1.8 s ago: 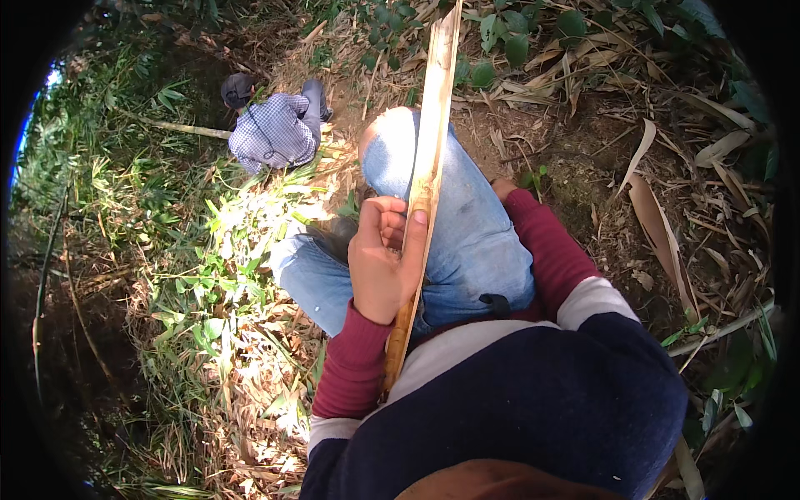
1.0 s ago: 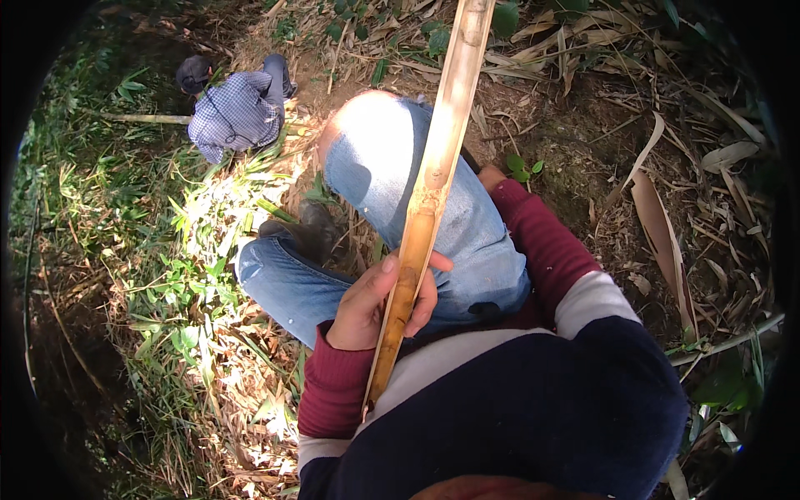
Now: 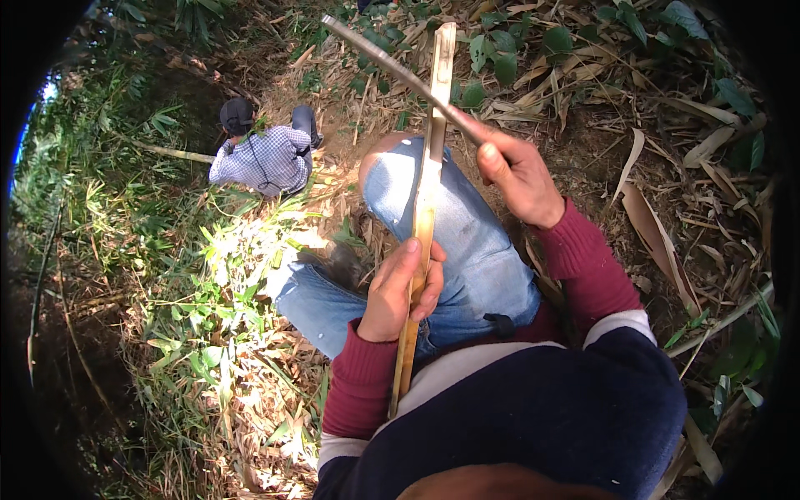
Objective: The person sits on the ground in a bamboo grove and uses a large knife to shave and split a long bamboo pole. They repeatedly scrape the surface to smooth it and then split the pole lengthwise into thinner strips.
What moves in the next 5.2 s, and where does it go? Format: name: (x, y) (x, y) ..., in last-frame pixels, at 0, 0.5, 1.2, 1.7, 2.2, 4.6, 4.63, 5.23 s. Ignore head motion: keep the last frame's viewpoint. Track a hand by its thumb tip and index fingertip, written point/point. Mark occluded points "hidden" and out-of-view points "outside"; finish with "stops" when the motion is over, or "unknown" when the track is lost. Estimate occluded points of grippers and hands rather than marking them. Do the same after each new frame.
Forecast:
split bamboo strip: (425, 212) (419, 222) (420, 231) (424, 216) (422, 250) (422, 258) (423, 258) (425, 222)
large knife with wooden handle: (431, 100) (407, 167) (404, 190) (422, 34) (405, 211) (407, 217) (407, 219) (444, 69)
right hand: (481, 152)/(462, 130) (444, 201)/(432, 140) (442, 219)/(429, 156) (450, 65)/(451, 42) (447, 239)/(436, 174) (442, 250)/(432, 189) (442, 248)/(432, 188) (470, 108)/(462, 81)

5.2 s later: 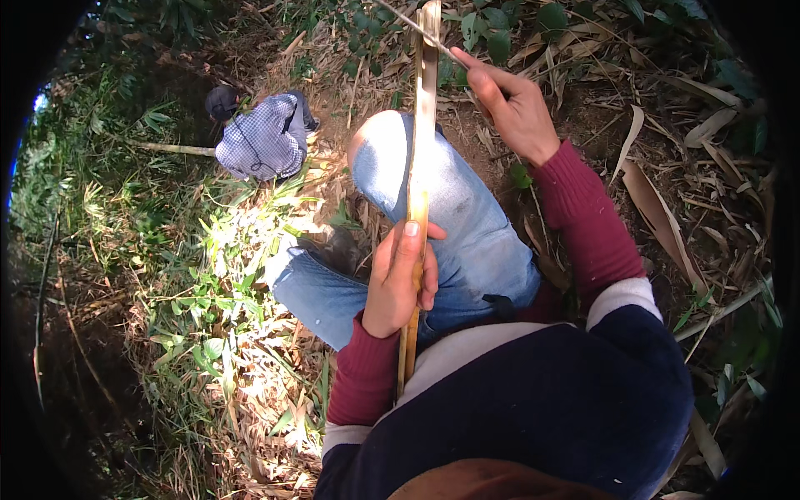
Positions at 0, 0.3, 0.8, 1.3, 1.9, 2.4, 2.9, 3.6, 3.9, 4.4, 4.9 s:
split bamboo strip: (419, 200) (418, 247) (417, 206) (418, 227) (419, 201) (423, 247) (421, 202) stops
large knife with wooden handle: (435, 44) (400, 202) (433, 25) (403, 183) (431, 14) (403, 207) (418, 21) (407, 125) (412, 24) (422, 110) (405, 131)
right hand: (463, 83)/(454, 56) (435, 241)/(428, 165) (433, 48)/(446, 21) (443, 224)/(433, 152) (442, 41)/(450, 14) (443, 244)/(434, 175) (445, 52)/(454, 23) (442, 167)/(442, 103) (433, 53)/(444, 28) (455, 155)/(456, 95) (443, 173)/(443, 111)

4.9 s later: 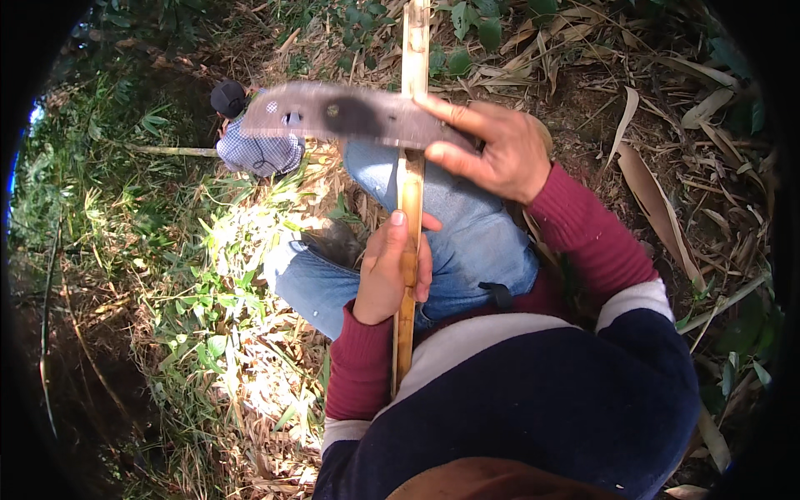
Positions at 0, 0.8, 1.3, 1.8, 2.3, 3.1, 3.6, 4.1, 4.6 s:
split bamboo strip: (411, 194) (406, 221) (400, 250) (406, 209) (409, 197) (408, 204) (409, 197) (410, 237) (411, 192)
large knife with wooden handle: (390, 120) (375, 172) (380, 207) (380, 159) (393, 89) (387, 161) (394, 132) (386, 199) (394, 124)
right hand: (431, 160)/(428, 98) (410, 207)/(391, 141) (409, 233)/(386, 177) (414, 194)/(387, 133) (423, 119)/(408, 63) (427, 185)/(411, 123) (429, 163)/(412, 105) (428, 224)/(408, 157) (431, 154)/(415, 98)

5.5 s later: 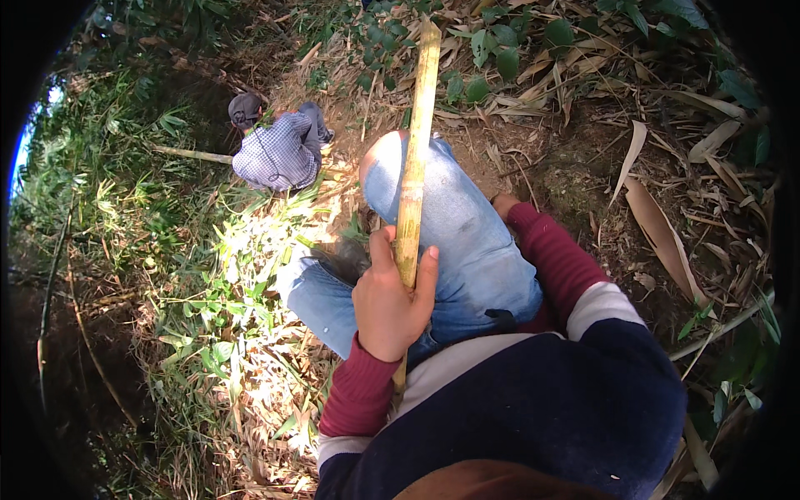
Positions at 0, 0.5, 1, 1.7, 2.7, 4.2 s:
split bamboo strip: (411, 200) (406, 199) (417, 200) (327, 172) (365, 108) (250, 181)
large knife with wooden handle: hidden hidden hidden (491, 192) (526, 253) (494, 161)
left hand: (429, 251)/(398, 235) (415, 248)/(400, 235) (425, 249)/(413, 240) (348, 222)/(336, 198) (378, 258)/(364, 228) (272, 260)/(312, 220)
right hand: (483, 212)/(489, 208) (481, 213)/(487, 208) (481, 211)/(488, 208) (492, 200)/(502, 185) outside (485, 172)/(493, 155)

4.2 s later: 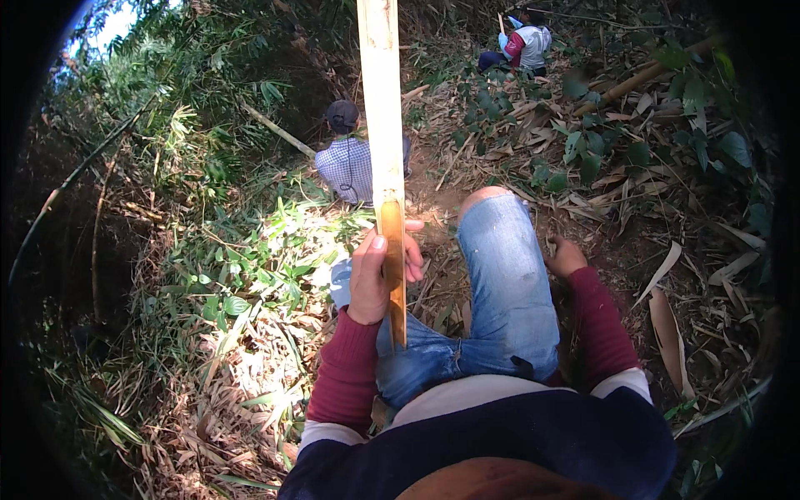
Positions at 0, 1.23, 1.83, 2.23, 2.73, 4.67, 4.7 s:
split bamboo strip: (386, 169) hidden (544, 176) (524, 182) (525, 185) (506, 188) (506, 188)
large knife with wooden handle: (550, 247) (603, 213) (625, 202) (592, 198) (578, 198) (541, 248) (540, 248)
right hand: (541, 254)/(552, 242) (595, 228)/(606, 225) (612, 221)/(626, 203) (589, 215)/(593, 197) (573, 216)/(583, 193) (552, 276)/(558, 256) (549, 275)/(556, 258)

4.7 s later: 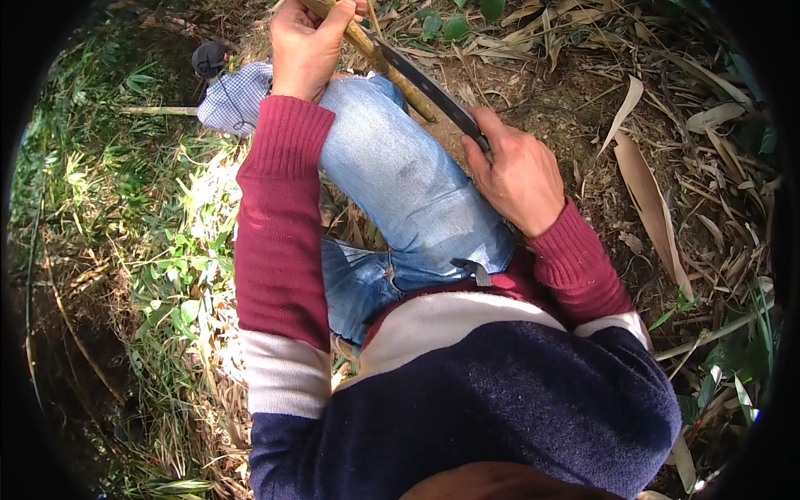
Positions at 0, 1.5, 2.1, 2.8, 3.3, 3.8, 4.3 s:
split bamboo strip: (371, 52) (387, 38) (393, 42) (385, 44) (375, 44) (376, 45) (385, 46)
large knife with wooden handle: (452, 109) (479, 100) (490, 80) (495, 74) (490, 72) (492, 79) (468, 77)
right hand: (470, 143)/(473, 118) (486, 120)/(484, 125) (496, 96)/(492, 103) (498, 91)/(493, 98) (492, 97)/(489, 101) (502, 118)/(503, 96) (477, 109)/(484, 89)

